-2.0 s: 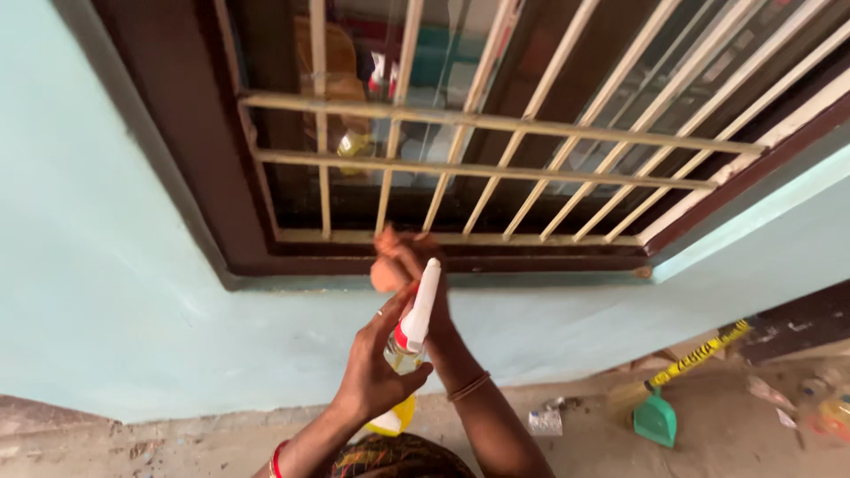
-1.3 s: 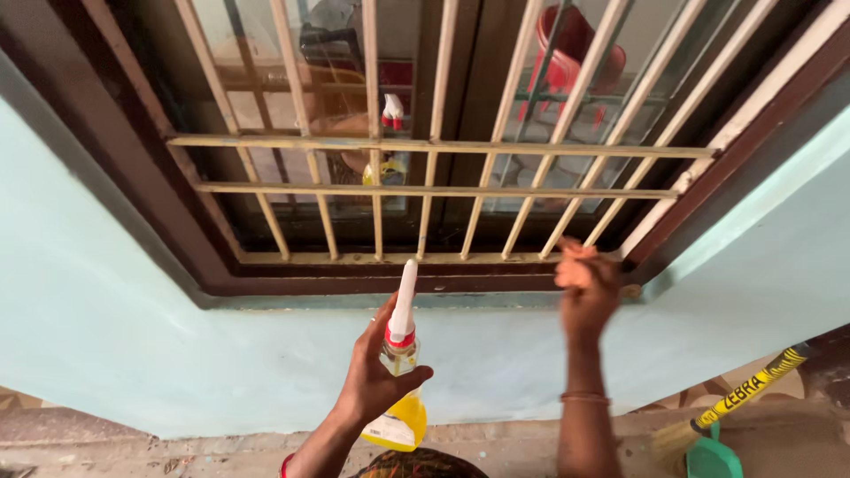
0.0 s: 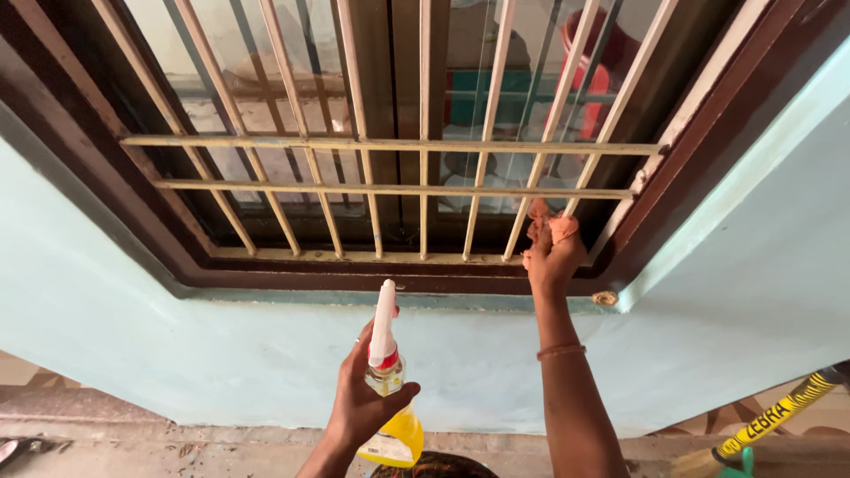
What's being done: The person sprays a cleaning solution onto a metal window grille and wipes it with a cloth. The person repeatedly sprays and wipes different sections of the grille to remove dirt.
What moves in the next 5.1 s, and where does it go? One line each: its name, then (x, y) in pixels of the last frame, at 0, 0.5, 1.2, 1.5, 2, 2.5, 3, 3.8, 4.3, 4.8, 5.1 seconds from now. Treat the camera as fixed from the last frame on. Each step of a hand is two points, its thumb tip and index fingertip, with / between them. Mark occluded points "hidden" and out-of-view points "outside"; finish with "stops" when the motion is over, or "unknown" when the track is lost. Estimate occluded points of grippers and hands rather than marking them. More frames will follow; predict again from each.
spray bottle with yellow liquid: (385, 376) (387, 385) (378, 387) (378, 384) (371, 384) (366, 386) (380, 382) (381, 378) (372, 369) (360, 361) (350, 359)
orange cleaning cloth: (550, 232) (546, 227) (533, 212) (509, 231) (534, 237) (532, 251) (531, 225) (503, 235) (507, 231) (529, 237) (508, 233)
left hand: (415, 390)/(391, 314) (420, 401)/(390, 321) (409, 402)/(378, 321) (409, 400)/(374, 317) (403, 397)/(363, 318) (397, 399)/(358, 320) (410, 393)/(369, 317) (415, 394)/(380, 316) (403, 387)/(377, 307) (390, 377)/(360, 299) (378, 375)/(350, 300)
right hand: (545, 216)/(549, 225) (543, 206)/(537, 207) (515, 209)/(538, 189) (503, 212)/(508, 226) (527, 236)/(545, 223) (517, 274)/(527, 241) (530, 227)/(537, 202) (502, 236)/(501, 232) (508, 229)/(504, 233) (530, 234)/(526, 237) (517, 233)/(511, 232)

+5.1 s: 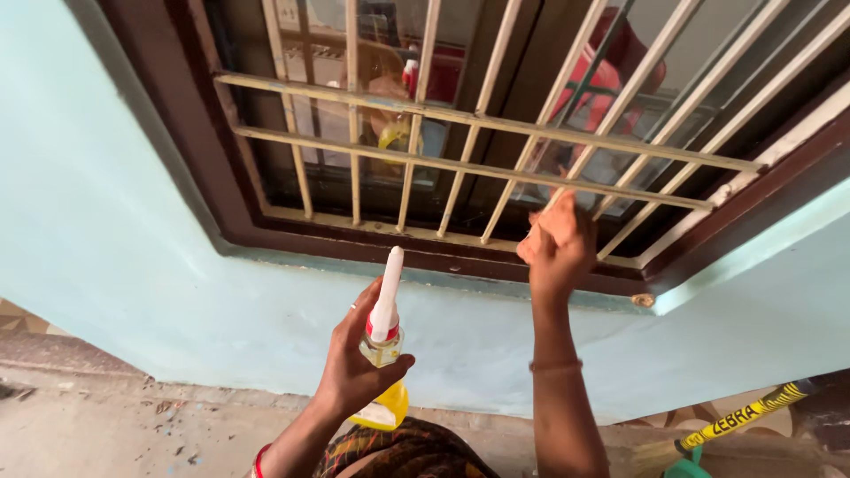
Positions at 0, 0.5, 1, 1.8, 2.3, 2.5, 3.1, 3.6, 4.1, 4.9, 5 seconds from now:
spray bottle with yellow liquid: (382, 344) (380, 336) (370, 336) (351, 327) (352, 326) (348, 329) (344, 328) (337, 327) (336, 327) (326, 334) (318, 331)
orange cleaning cloth: (552, 224) (537, 214) (545, 221) (542, 239) (518, 212) (540, 214) (554, 214) (513, 236) (501, 197) (485, 213) (499, 204)
left hand: (410, 361)/(385, 280) (408, 355)/(384, 273) (397, 353)/(372, 271) (381, 347)/(359, 261) (378, 346)/(358, 264) (375, 349)/(355, 266) (369, 349)/(351, 261) (365, 347)/(343, 260) (361, 347)/(342, 261) (354, 349)/(329, 263) (350, 349)/(319, 262)
right hand: (561, 225)/(557, 223) (536, 220)/(539, 215) (545, 228)/(552, 216) (533, 246)/(548, 225) (516, 217)/(524, 202) (525, 202)/(536, 183) (543, 211)/(549, 200) (506, 241)/(508, 229) (493, 197)/(498, 182) (478, 216)/(484, 199) (498, 208)/(510, 193)

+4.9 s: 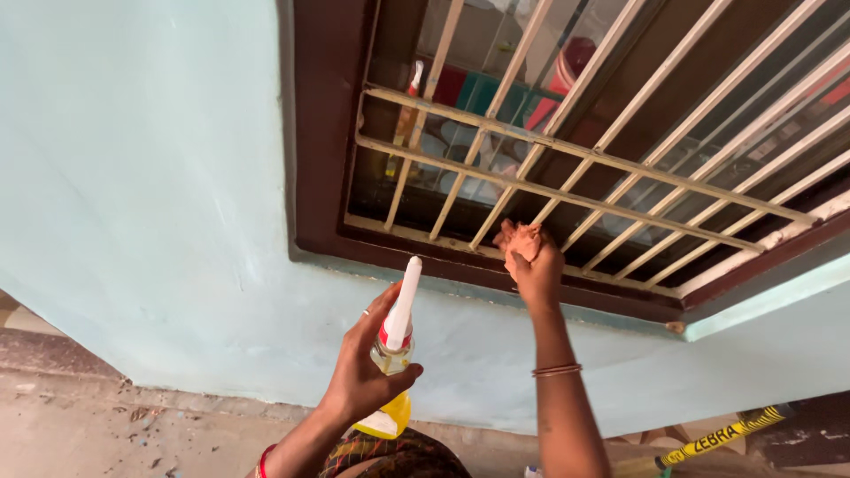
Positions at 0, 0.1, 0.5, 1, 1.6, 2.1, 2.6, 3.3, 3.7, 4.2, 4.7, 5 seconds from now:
spray bottle with yellow liquid: (392, 353) (388, 350) (389, 351) (381, 345) (386, 346) (388, 346) (384, 351) (375, 344) stops
orange cleaning cloth: (519, 242) (531, 235) (524, 248) (526, 225) (521, 207) (510, 208) (502, 221) (486, 224) (465, 218) (468, 204) (477, 193) (470, 235)
left hand: (417, 369)/(399, 282) (416, 369)/(394, 281) (414, 371)/(392, 284) (405, 365)/(383, 280) (411, 365)/(390, 280) (412, 366)/(392, 279) (412, 368)/(389, 281) (401, 361)/(375, 275) (398, 358)/(368, 275) stops
right hand: (511, 244)/(519, 229) (529, 238)/(542, 225) (527, 256)/(527, 235) (508, 222)/(540, 203) (508, 217)/(512, 206) (498, 214)/(504, 200) (490, 225)/(500, 206) (474, 233)/(499, 219) (454, 223)/(457, 215) (455, 206)/(454, 201) (463, 197)/(462, 190) (456, 240)/(462, 229)

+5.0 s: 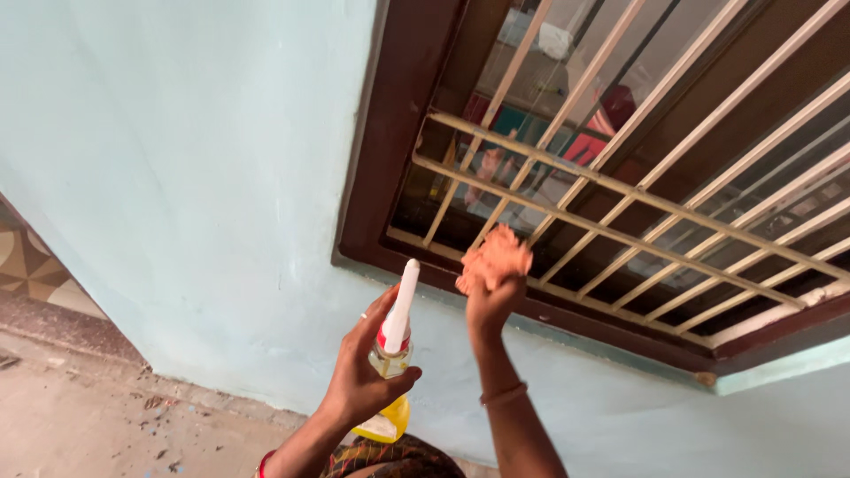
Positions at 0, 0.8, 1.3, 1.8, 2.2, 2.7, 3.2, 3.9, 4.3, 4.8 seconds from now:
spray bottle with yellow liquid: (392, 355) (389, 359) (386, 359) (385, 358) (381, 359) (374, 353) (380, 352) (386, 352) stops
orange cleaning cloth: (495, 259) (441, 223) (441, 219) (444, 221) (458, 197) (369, 248) (485, 300) (504, 286) (530, 248) (539, 242)
left hand: (416, 374)/(397, 285) (415, 378)/(395, 290) (413, 379)/(391, 291) (410, 378)/(390, 292) (405, 380)/(385, 293) (401, 369)/(376, 286) (405, 373)/(386, 288) (408, 372)/(395, 290) stops
right hand: (481, 262)/(488, 253) (425, 228)/(429, 222) (429, 224)/(432, 217) (434, 225)/(434, 223) (445, 198)/(448, 196) (371, 256)/(384, 222) (482, 298)/(493, 279) (500, 297)/(515, 276) (509, 251)/(516, 239) (523, 244)/(537, 235)

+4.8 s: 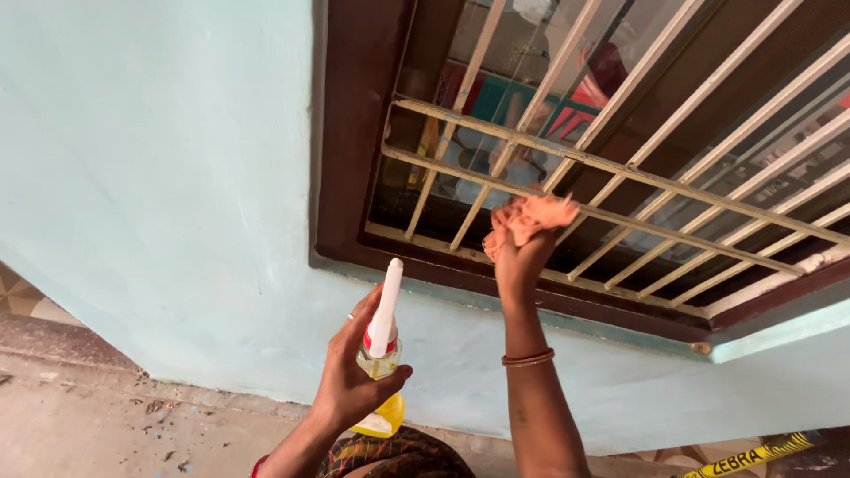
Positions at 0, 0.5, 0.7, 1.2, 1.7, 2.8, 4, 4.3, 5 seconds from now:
spray bottle with yellow liquid: (379, 353) (378, 355) (378, 355) (371, 356) (377, 356) (389, 360) (390, 354) (391, 355) (402, 360)
orange cleaning cloth: (529, 219) (498, 253) (499, 256) (542, 231) (513, 241) (493, 238) (538, 251) (567, 230) (550, 242)
left hand: (405, 373)/(383, 287) (404, 373)/(380, 287) (403, 373)/(379, 289) (399, 373)/(373, 287) (404, 376)/(379, 287) (414, 381)/(395, 295) (414, 376)/(396, 285) (416, 379)/(398, 288) (427, 382)/(411, 290)
right hand: (512, 223)/(526, 212) (499, 247)/(511, 238) (495, 255)/(497, 247) (527, 221)/(555, 218) (498, 232)/(513, 225) (483, 232)/(492, 221) (530, 245)/(543, 236) (552, 216)/(560, 206) (539, 232)/(550, 227)

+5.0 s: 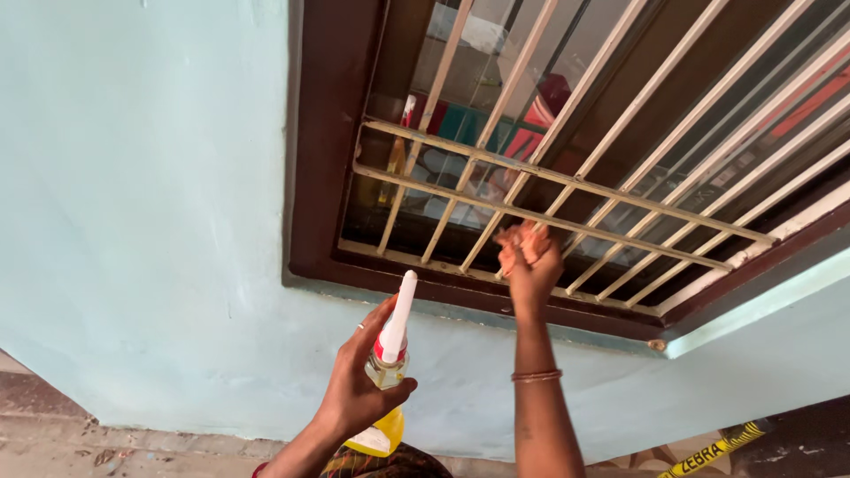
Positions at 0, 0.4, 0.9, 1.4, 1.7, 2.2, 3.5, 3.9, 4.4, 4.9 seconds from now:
spray bottle with yellow liquid: (388, 365) (394, 360) (389, 352) (401, 356) (411, 367) (433, 387) (412, 421) (405, 419) (429, 415) (458, 405)
orange cleaning cloth: (525, 244) (523, 244) (534, 268) (545, 245) (536, 251) (511, 260) (520, 284) (530, 244) (510, 253) (499, 256)
left hand: (414, 385)/(394, 296) (417, 384)/(404, 293) (415, 372)/(396, 289) (426, 373)/(405, 294) (439, 386)/(414, 307) (459, 405)/(436, 326) (444, 435)/(403, 365) (436, 436)/(397, 365) (459, 432)/(420, 361) (487, 429)/(459, 352)
right hand: (513, 235)/(524, 230) (515, 235)/(522, 227) (524, 268)/(540, 262) (532, 235)/(539, 225) (528, 241)/(531, 234) (503, 254)/(505, 246) (516, 274)/(522, 288) (523, 235)/(536, 221) (505, 250)/(508, 241) (492, 252)/(494, 239)

